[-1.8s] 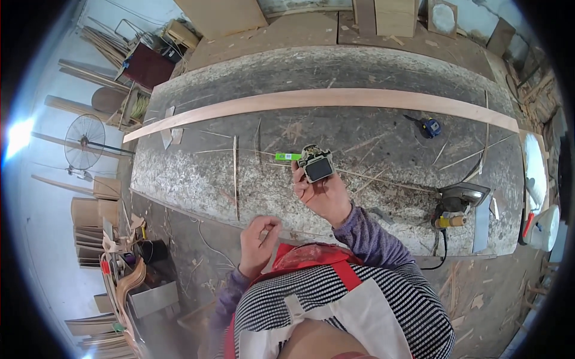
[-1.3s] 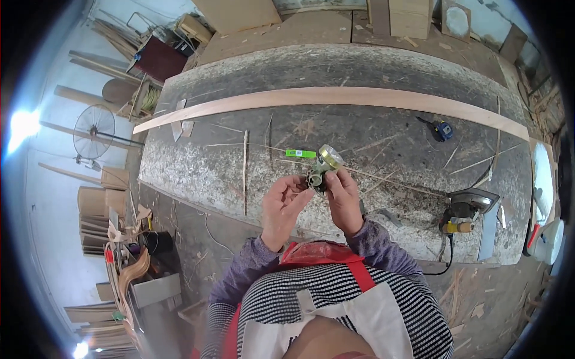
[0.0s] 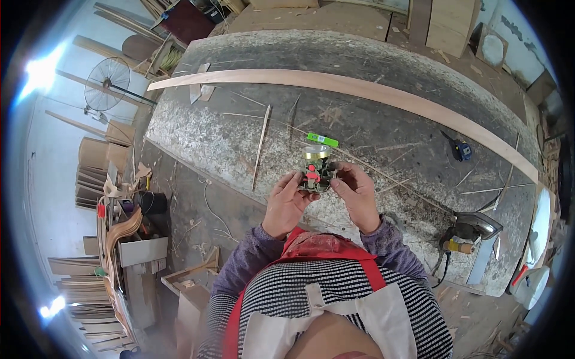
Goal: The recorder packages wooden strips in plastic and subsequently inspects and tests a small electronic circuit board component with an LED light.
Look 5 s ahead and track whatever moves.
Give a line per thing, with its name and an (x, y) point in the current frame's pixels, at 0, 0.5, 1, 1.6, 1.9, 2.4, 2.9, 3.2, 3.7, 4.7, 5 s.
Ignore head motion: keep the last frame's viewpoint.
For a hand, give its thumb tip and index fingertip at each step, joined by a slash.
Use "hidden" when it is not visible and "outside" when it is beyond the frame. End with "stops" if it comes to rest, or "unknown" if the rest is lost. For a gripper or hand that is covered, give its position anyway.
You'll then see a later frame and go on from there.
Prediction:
small camouflage LED headlamp with red button: (315, 170) (316, 171) (300, 182) (303, 184) (307, 182) (315, 183) (312, 185) (316, 188) (311, 188) (307, 187) (306, 187)
left hand: (295, 175)/(305, 173) (297, 177)/(306, 165) (292, 186)/(304, 175) (289, 189)/(297, 176) (289, 185)/(294, 172) (299, 192)/(300, 178) (308, 196)/(300, 182) (312, 199)/(303, 185) (309, 196)/(304, 185) (291, 200)/(300, 190) (285, 197)/(300, 192)
right hand: (334, 184)/(335, 166) (335, 185)/(338, 169) (316, 204)/(316, 184) (315, 201)/(318, 182) (322, 194)/(324, 179) (326, 192)/(325, 183) (322, 199)/(325, 186) (326, 202)/(327, 187) (323, 199)/(325, 186) (318, 201)/(322, 194) (314, 203)/(318, 195)

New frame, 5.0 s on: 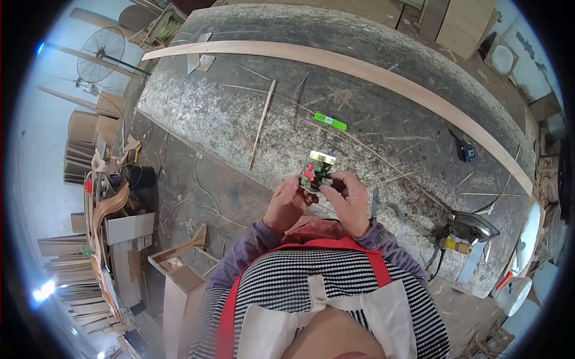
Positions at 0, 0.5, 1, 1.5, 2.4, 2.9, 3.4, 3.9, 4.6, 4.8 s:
small camouflage LED headlamp with red button: (317, 171) (310, 173) (315, 173) (319, 174) (316, 178) (317, 175) (311, 175) (298, 175) (304, 177) (305, 179)
left hand: (294, 180)/(309, 175) (292, 179)/(313, 176) (294, 174)/(317, 174) (297, 183)/(318, 187) (292, 178)/(322, 185) (314, 194)/(298, 170) (310, 193)/(305, 171) (287, 187)/(310, 180) (296, 188)/(317, 186) (296, 188)/(316, 187)
right hand: (325, 189)/(330, 181) (327, 181)/(326, 163) (326, 179)/(325, 156) (324, 178)/(322, 157) (324, 173)/(319, 165) (326, 172)/(323, 161) (330, 170)/(321, 165) (323, 183)/(319, 169) (318, 179)/(310, 167) (318, 174)/(311, 166)

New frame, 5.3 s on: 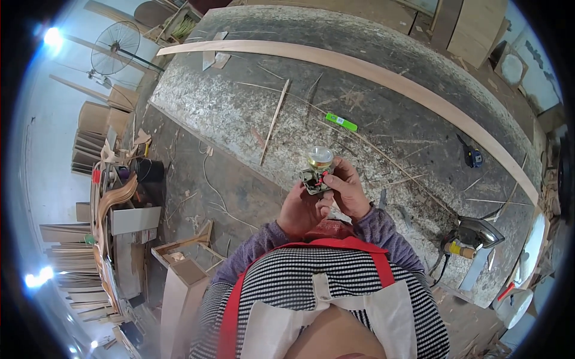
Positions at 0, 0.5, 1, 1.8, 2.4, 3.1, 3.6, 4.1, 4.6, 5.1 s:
small camouflage LED headlamp with red button: (317, 171) (322, 170) (325, 170) (314, 183) (284, 197) (250, 191) (234, 188) (329, 162) hidden hidden
left hand: (305, 180)/(326, 181) (307, 182)/(313, 181) (307, 183)/(316, 184) (302, 199)/(311, 197) (275, 216)/(283, 210) (247, 211)/(245, 209) (231, 209)/(223, 207) (230, 213)/(227, 209) (259, 265)/(259, 266) (273, 278)/(274, 276)
right hand: (326, 176)/(329, 168) (331, 180)/(334, 169) (338, 175)/(336, 169) (329, 184)/(326, 177) (295, 194)/(290, 188) (256, 199)/(256, 184) (241, 196)/(238, 184) (327, 168)/(327, 159) (369, 135)/(374, 131) (373, 149)/(376, 145)

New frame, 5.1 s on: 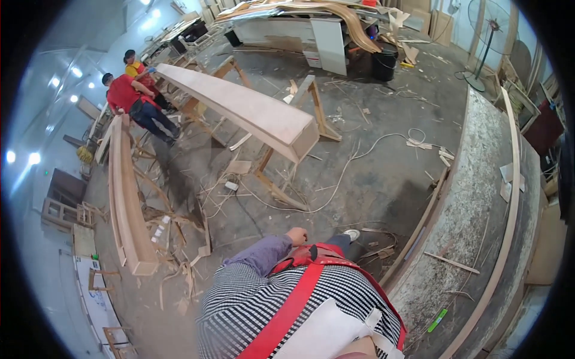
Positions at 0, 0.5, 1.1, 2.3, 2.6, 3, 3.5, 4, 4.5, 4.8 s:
left hand: (305, 242)/(306, 241) (293, 237)/(294, 237) (268, 205)/(270, 208) (245, 205)/(248, 211) (243, 208)/(244, 214) (254, 204)/(254, 211) (249, 200)/(250, 206) (253, 206)/(253, 210) (256, 208)/(253, 214) (259, 204)/(258, 211)
right hand: (408, 331)/(410, 332) (401, 329)/(404, 329) (313, 228)/(317, 223) (256, 210)/(256, 208) (254, 213)/(255, 212) (253, 204)/(254, 203) (249, 200)/(248, 199) (244, 207)/(242, 204) (244, 211)/(242, 208) (235, 220)/(234, 217)

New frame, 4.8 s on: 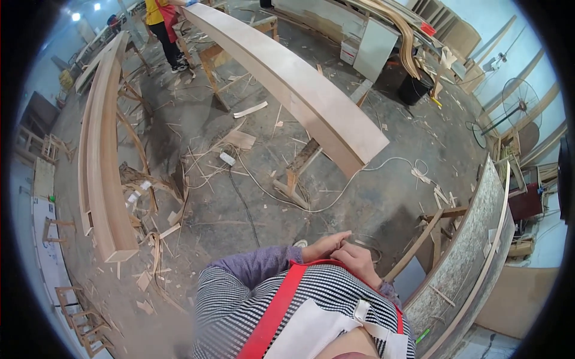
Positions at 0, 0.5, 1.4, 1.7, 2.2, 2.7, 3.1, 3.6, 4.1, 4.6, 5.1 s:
left hand: (349, 237)/(351, 248) (352, 235)/(354, 241) (376, 247)/(364, 248) (397, 248)/(387, 249) (429, 249)/(425, 252) (450, 246)/(447, 251) (457, 247)/(455, 248) (456, 199)/(454, 199) (450, 144)/(449, 147) (468, 135)/(466, 138) (469, 151)/(469, 155)
right hand: (336, 261)/(337, 258) (368, 250)/(370, 253) (377, 247)/(375, 248) (404, 249)/(402, 249) (437, 248)/(434, 250) (456, 251)/(455, 253) (460, 246)/(458, 249) (455, 200)/(453, 201) (450, 147)/(449, 147) (466, 135)/(464, 134) (470, 149)/(468, 148)

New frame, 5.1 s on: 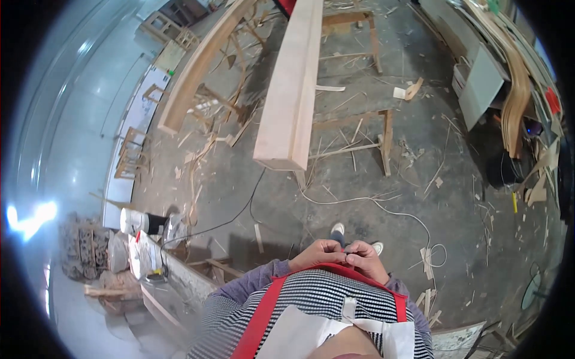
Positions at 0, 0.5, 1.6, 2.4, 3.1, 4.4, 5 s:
left hand: (344, 258)/(339, 261) (304, 270)/(302, 274) (263, 286)/(265, 289) (263, 263)/(266, 262) (271, 262)/(275, 262) (257, 280)/(258, 281) (271, 279)/(272, 280)
right hand: (349, 258)/(347, 254) (312, 268)/(309, 268) (273, 282)/(273, 280) (297, 157)/(298, 158) (291, 239)/(290, 238) (255, 286)/(254, 283) (262, 292)/(258, 289)

